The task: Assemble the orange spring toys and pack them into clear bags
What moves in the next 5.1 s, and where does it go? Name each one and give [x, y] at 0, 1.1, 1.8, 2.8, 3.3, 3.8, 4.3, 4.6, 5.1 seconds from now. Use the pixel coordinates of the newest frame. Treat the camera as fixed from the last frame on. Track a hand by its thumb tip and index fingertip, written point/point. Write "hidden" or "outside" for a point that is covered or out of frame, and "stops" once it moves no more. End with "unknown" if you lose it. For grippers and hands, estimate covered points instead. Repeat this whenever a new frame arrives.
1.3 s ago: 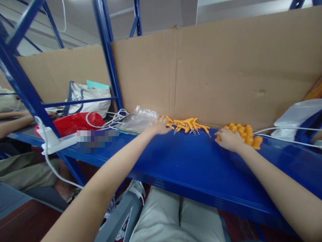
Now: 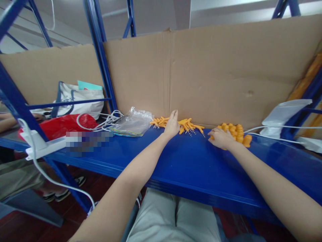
orange T-handle with metal spiral: hidden [185, 143] [185, 140] [185, 139] [187, 136] [187, 134] stops
orange bell-shaped sleeve: hidden hidden [202, 140] [202, 137] [199, 137] [199, 136] [198, 134] stops
left hand: [175, 123]/[178, 110] [190, 136]/[199, 129] [184, 143]/[180, 143] [185, 141]/[181, 141] [186, 138]/[185, 136] [187, 136]/[187, 133] [184, 135]/[183, 133] stops
right hand: [210, 138]/[206, 135] [209, 138]/[208, 133] [201, 136]/[202, 128] [208, 139]/[202, 134] [202, 137]/[195, 132] [200, 137]/[195, 129] [201, 135]/[200, 127] [201, 130]/[200, 131] [201, 134]/[200, 133]

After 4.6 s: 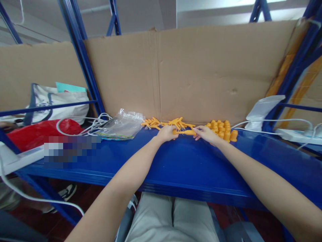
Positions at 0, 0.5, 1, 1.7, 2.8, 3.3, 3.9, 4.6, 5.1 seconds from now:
left hand: [177, 134]/[176, 132] [177, 134]/[176, 132] [177, 134]/[176, 132] [178, 134]/[176, 132] [177, 134]/[177, 132] [178, 134]/[177, 133] [182, 133]/[177, 134] stops
right hand: [193, 128]/[192, 130] [193, 133]/[192, 132] [192, 128]/[195, 135] [192, 132]/[192, 130] [191, 128]/[193, 129] [190, 125]/[193, 127] [194, 123]/[196, 128] [198, 124]/[196, 130] unknown

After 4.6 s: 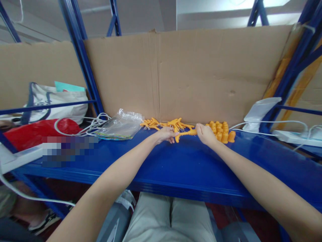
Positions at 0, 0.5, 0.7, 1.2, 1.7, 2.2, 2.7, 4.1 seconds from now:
left hand: [183, 134]/[177, 136] [182, 133]/[178, 133] [181, 133]/[177, 133] [181, 132]/[178, 135] [184, 135]/[179, 139] [185, 134]/[178, 135] [184, 134]/[180, 130] [185, 134]/[178, 128]

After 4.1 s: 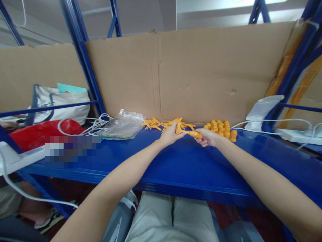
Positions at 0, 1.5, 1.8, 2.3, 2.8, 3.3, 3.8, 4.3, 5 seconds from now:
orange T-handle with metal spiral: [181, 131] [195, 126] stops
orange bell-shaped sleeve: [196, 135] [201, 129] [201, 129] [201, 129] [201, 129] [201, 129] [201, 129] [201, 129] hidden
orange T-handle with metal spiral: hidden hidden hidden [185, 114] [181, 130] [183, 140] [183, 140] [177, 138] [176, 138]
left hand: [186, 133]/[180, 127] [193, 130]/[193, 132] [190, 129]/[191, 131] [182, 113]/[185, 113] [183, 117]/[183, 120] [184, 131]/[181, 135] [186, 139]/[180, 140] [178, 135]/[175, 136] [177, 136]/[175, 137]
right hand: [194, 131]/[194, 136] [199, 130]/[202, 127] [200, 128]/[201, 126] [198, 129]/[200, 127] [194, 134]/[197, 132] [199, 132]/[200, 130] [202, 131]/[199, 129] [211, 127]/[211, 128] [194, 135]/[195, 133]

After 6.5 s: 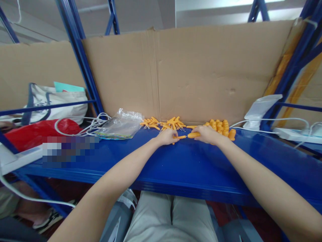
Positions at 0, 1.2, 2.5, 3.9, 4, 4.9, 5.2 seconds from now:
left hand: [178, 139]/[177, 139] [178, 136]/[178, 137] [177, 135]/[176, 136] [177, 134]/[176, 135] stops
right hand: [195, 137]/[191, 135] [190, 138]/[187, 135] [190, 134]/[193, 134] [191, 125]/[194, 138] [191, 125]/[194, 137] [193, 125]/[193, 136] [191, 130]/[190, 131]

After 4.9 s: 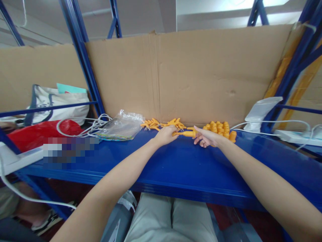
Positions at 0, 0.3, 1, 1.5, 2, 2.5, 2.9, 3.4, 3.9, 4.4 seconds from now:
orange T-handle with metal spiral: [178, 134] [178, 134] [191, 122] [193, 125] stops
orange bell-shaped sleeve: [190, 134] [189, 133] [200, 125] hidden hidden hidden hidden [198, 133] stops
orange T-handle with metal spiral: hidden hidden hidden hidden hidden hidden hidden [172, 130] [175, 132] [175, 139]
left hand: [177, 135]/[177, 135] [177, 135]/[177, 134] [177, 132]/[179, 130] [176, 134]/[178, 135] [180, 130]/[184, 131] [180, 128]/[182, 129] [177, 124]/[179, 125] [175, 113]/[177, 114] [177, 118]/[176, 120] [178, 127]/[173, 133]
right hand: [194, 127]/[193, 138] [191, 131]/[190, 132] [196, 127]/[196, 123] [194, 135]/[194, 132] [194, 135]/[194, 132] [197, 132]/[196, 131] [195, 134]/[194, 132] [205, 124]/[203, 124] [207, 132]/[207, 131] [198, 136]/[199, 137]

